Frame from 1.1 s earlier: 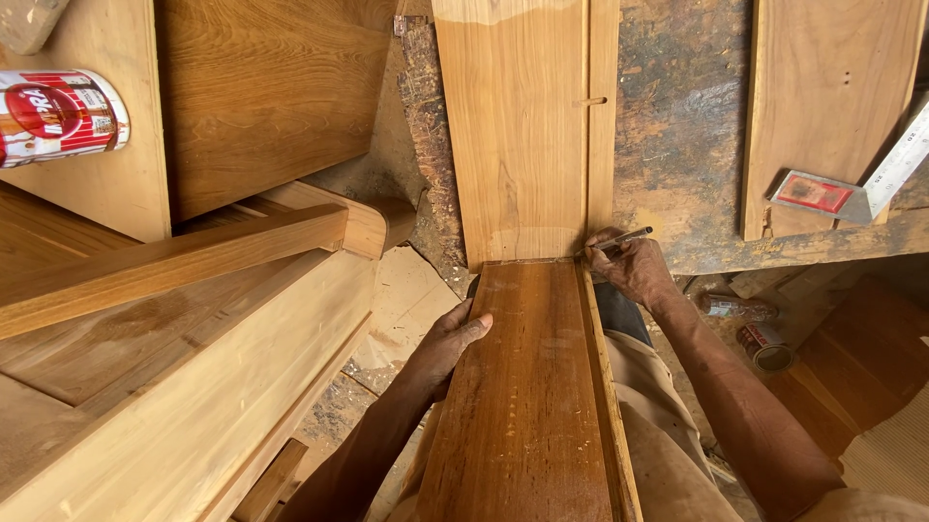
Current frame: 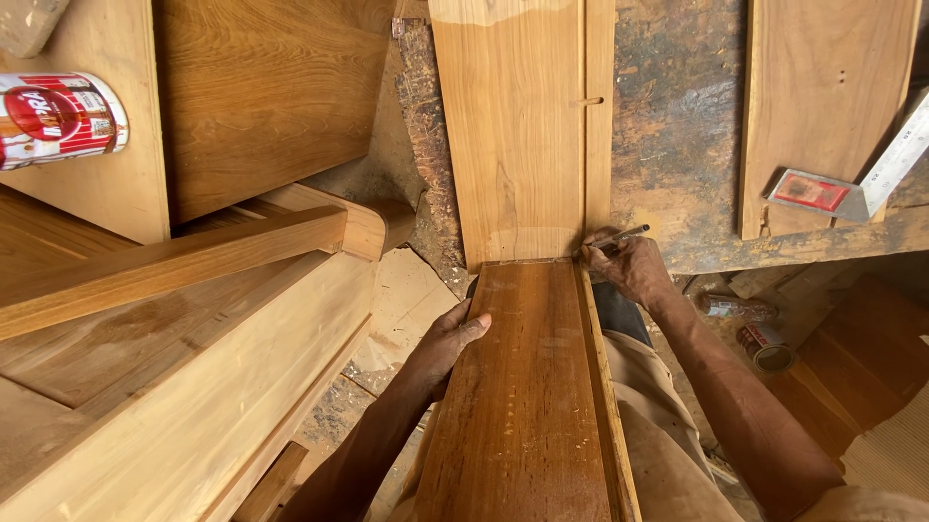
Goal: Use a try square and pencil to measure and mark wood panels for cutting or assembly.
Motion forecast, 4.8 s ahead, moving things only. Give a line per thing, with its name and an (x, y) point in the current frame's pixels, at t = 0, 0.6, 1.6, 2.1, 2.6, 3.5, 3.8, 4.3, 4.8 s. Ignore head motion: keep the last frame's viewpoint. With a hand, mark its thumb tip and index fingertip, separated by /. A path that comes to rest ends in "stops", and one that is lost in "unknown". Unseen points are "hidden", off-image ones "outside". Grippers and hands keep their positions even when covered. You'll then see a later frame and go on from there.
dark brown wood panel with light edge strip: (525, 399) (523, 399) (523, 403) (520, 389) (629, 158) outside outside outside outside
dark pencil: (621, 235) (626, 231) (626, 235) (701, 232) (800, 242) outside outside outside outside
left hand: (484, 322)/(484, 302) (483, 318)/(483, 300) (482, 322)/(481, 302) (483, 311)/(471, 289) (554, 119)/(455, 8) (395, 382)/(387, 367) (390, 364)/(382, 333) (399, 397)/(391, 380) (446, 407)/(435, 377)
right hand: (589, 253)/(581, 244) (595, 252)/(591, 244) (595, 254)/(588, 247) (656, 235)/(639, 236) (728, 292)/(724, 275) outside outside outside outside

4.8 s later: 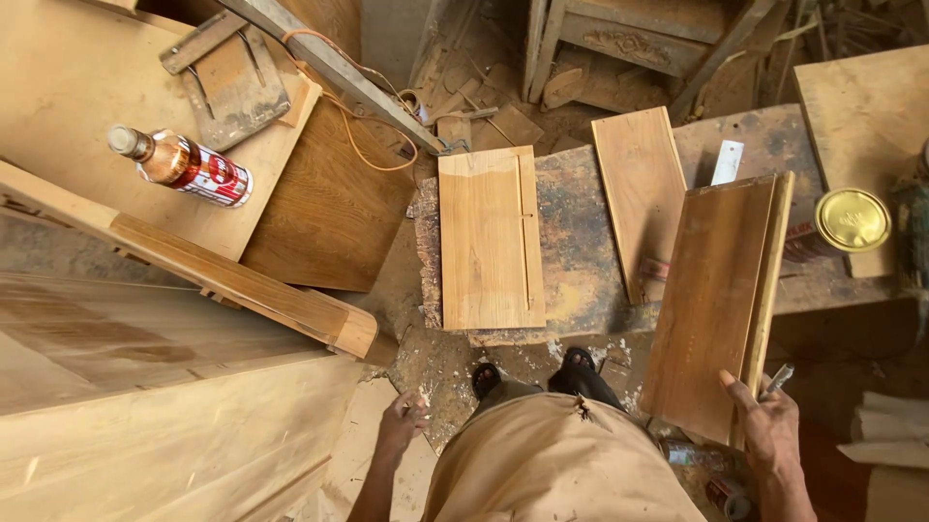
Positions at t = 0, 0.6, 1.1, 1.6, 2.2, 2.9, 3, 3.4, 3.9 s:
dark brown wood panel with light edge strip: (716, 304) (701, 218) (685, 215) (677, 214) stops
dark pencil: (775, 383) (758, 273) (747, 264) (731, 275) (706, 402) (706, 514) (699, 516) (695, 457) (681, 445)
left hand: (420, 408)/(412, 391) (433, 469)/(425, 464) (450, 441)/(440, 432) (446, 463)/(437, 458) (439, 418)/(432, 407) (368, 416)/(370, 419) (365, 407)/(364, 408) (401, 371)/(404, 361) (375, 375)/(376, 375)
right hand: (726, 381)/(727, 382) (718, 281)/(736, 280) (708, 275)/(728, 267) (724, 283)/(741, 299) (696, 411)/(692, 422) (689, 511)/outside outside (682, 477)/(673, 473) (671, 458)/(660, 470)

